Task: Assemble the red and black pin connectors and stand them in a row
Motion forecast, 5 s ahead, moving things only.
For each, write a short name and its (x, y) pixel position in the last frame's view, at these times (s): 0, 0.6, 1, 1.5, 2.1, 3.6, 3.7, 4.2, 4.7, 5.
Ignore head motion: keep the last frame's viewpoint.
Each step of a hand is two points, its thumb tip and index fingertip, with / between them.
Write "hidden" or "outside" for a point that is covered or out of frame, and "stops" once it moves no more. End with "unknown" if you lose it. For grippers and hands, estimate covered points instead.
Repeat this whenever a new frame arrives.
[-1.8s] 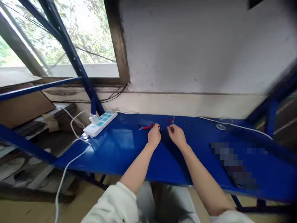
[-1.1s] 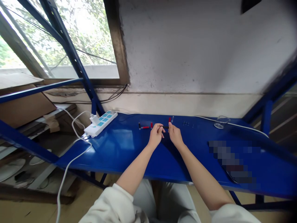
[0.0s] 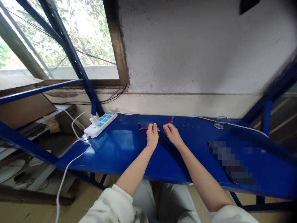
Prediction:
black pin connector: (160, 126) (159, 126) (160, 127) (161, 128) (174, 123) (171, 123) (172, 123) (170, 123) hidden hidden
red pin connector: (151, 125) (151, 125) (151, 125) (151, 125) (151, 125) (151, 125) (151, 125) (152, 125) (163, 127) (162, 127)
clear plastic sleeve: hidden (162, 125) (161, 123) hidden hidden (173, 121) (174, 121) (173, 123) hidden hidden
left hand: (156, 124)/(157, 129) (159, 125)/(160, 128) (159, 125)/(161, 126) (159, 125)/(161, 126) (164, 134)/(166, 134) (154, 127)/(154, 122) (151, 126)/(150, 119) (151, 127)/(152, 122) (161, 127)/(161, 126) (160, 125)/(161, 128)
right hand: (165, 126)/(165, 130) (166, 125)/(165, 126) (162, 128)/(161, 129) (160, 132)/(160, 133) (170, 124)/(172, 126) (170, 124)/(173, 126) (170, 124)/(173, 126) (172, 126)/(175, 127) (168, 124)/(167, 132) (167, 124)/(167, 132)

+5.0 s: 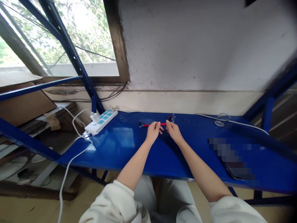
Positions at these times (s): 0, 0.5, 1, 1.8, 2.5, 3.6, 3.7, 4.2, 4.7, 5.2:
red pin connector: (163, 125) (155, 121) (159, 127) (167, 124) (171, 121) stops
red pin connector: (146, 126) (146, 126) (146, 126) (146, 126) (146, 126) hidden hidden hidden (160, 126) (163, 123)
clear plastic sleeve: hidden (163, 121) (159, 122) (171, 125) (174, 122) (174, 123) (174, 123) (174, 121) (174, 121) hidden
left hand: (160, 122)/(161, 125) (152, 119)/(154, 124) (157, 121)/(158, 125) (154, 121)/(155, 122) (160, 127)/(162, 129) (153, 131)/(150, 122) (153, 131)/(150, 123) (153, 131)/(151, 127) (159, 124)/(158, 123) (160, 124)/(160, 123)
right hand: (168, 121)/(168, 129) (169, 120)/(166, 124) (161, 127)/(160, 127) (166, 126)/(167, 127) (170, 123)/(171, 124) (172, 124)/(174, 125) (172, 124)/(174, 125) (168, 127)/(171, 130) (163, 123)/(162, 129) (167, 120)/(166, 127)

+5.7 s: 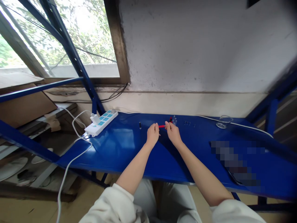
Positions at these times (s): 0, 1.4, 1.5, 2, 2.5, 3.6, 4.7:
red pin connector: (162, 126) (165, 130) (167, 130) (170, 126) (170, 126) hidden hidden
black pin connector: (140, 125) (140, 125) (140, 125) (140, 125) (140, 125) (152, 123) (160, 128)
left hand: (157, 124)/(159, 131) (167, 131)/(166, 131) (169, 131)/(168, 131) (171, 128)/(171, 128) (171, 128)/(170, 128) (150, 121)/(152, 122) (156, 122)/(157, 131)
right hand: (166, 122)/(166, 129) (177, 130)/(177, 129) (176, 129)/(176, 129) (174, 129)/(175, 131) (174, 129)/(175, 130) (165, 127)/(166, 129) (164, 127)/(163, 131)

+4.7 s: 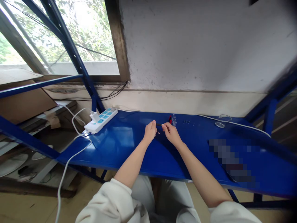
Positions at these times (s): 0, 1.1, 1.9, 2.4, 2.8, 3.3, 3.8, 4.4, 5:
black pin connector: (159, 126) (157, 125) (154, 122) (156, 121) (154, 121) (169, 126) (168, 128) (169, 127) (167, 127)
clear plastic sleeve: hidden hidden (160, 123) (162, 124) (170, 120) (175, 128) stops
left hand: (155, 121)/(156, 129) (155, 120)/(152, 126) (152, 118)/(153, 124) (155, 119)/(157, 120) (158, 121)/(157, 122) (170, 128)/(169, 128) (169, 130)/(167, 128) (170, 130)/(171, 124) (168, 127)/(168, 126)
right hand: (163, 126)/(162, 129) (163, 126)/(160, 125) (164, 126)/(162, 123) (163, 127)/(161, 124) (172, 124)/(172, 124) (175, 131)/(175, 130) stops

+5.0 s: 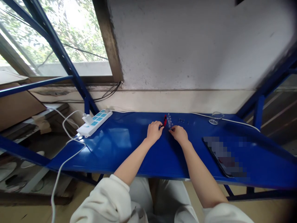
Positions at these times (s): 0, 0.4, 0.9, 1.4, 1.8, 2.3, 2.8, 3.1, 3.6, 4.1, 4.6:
black pin connector: (161, 126) (152, 126) (150, 127) (150, 126) (150, 124) (151, 124) (152, 124) (157, 124) (159, 125) (160, 127) (156, 127)
clear plastic sleeve: (170, 128) (162, 128) (162, 130) (163, 130) (159, 125) (158, 125) (159, 125) (162, 124) hidden hidden hidden
left hand: (162, 127)/(163, 126) (154, 126)/(154, 126) (153, 125)/(152, 125) (153, 125)/(152, 125) (151, 124)/(150, 124) (150, 123)/(149, 124) (152, 124)/(152, 121) (156, 125)/(156, 120) (156, 124)/(155, 124) (157, 125)/(156, 124) (161, 129)/(160, 126)
right hand: (170, 131)/(171, 130) (171, 132)/(170, 131) (164, 131)/(162, 127) (167, 132)/(168, 132) (165, 128)/(164, 128) (164, 128)/(163, 128) (164, 127)/(162, 127) (165, 125)/(164, 125) (165, 124)/(163, 127) (165, 124)/(164, 129) (161, 125)/(160, 132)

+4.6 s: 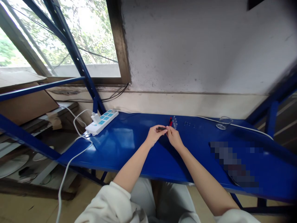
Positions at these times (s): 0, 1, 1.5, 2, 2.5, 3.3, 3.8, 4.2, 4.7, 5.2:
red pin connector: (171, 124) (171, 124) (171, 124) (170, 125) (165, 123) (160, 125) (165, 128) (166, 128) (149, 123) (148, 125)
black pin connector: (162, 128) (144, 125) (144, 124) (144, 124) (144, 124) (144, 124) (144, 124) (144, 124) hidden hidden
clear plastic sleeve: hidden hidden (175, 126) (175, 126) (175, 127) (168, 125) (171, 127) hidden hidden hidden
left hand: (167, 130)/(166, 128) (145, 127)/(144, 128) (163, 128)/(161, 119) (168, 128)/(171, 123) (164, 125)/(164, 124) (158, 125)/(157, 125) (163, 129)/(163, 128) (164, 129)/(164, 128) (148, 120)/(149, 121) (147, 121)/(147, 122)
right hand: (167, 127)/(166, 134) (172, 126)/(171, 129) (175, 132)/(175, 133) (172, 134)/(173, 129) (171, 133)/(173, 129) (172, 125)/(171, 125) (170, 125)/(170, 126) (170, 127)/(168, 125) (169, 129)/(167, 125) (169, 129)/(167, 125)

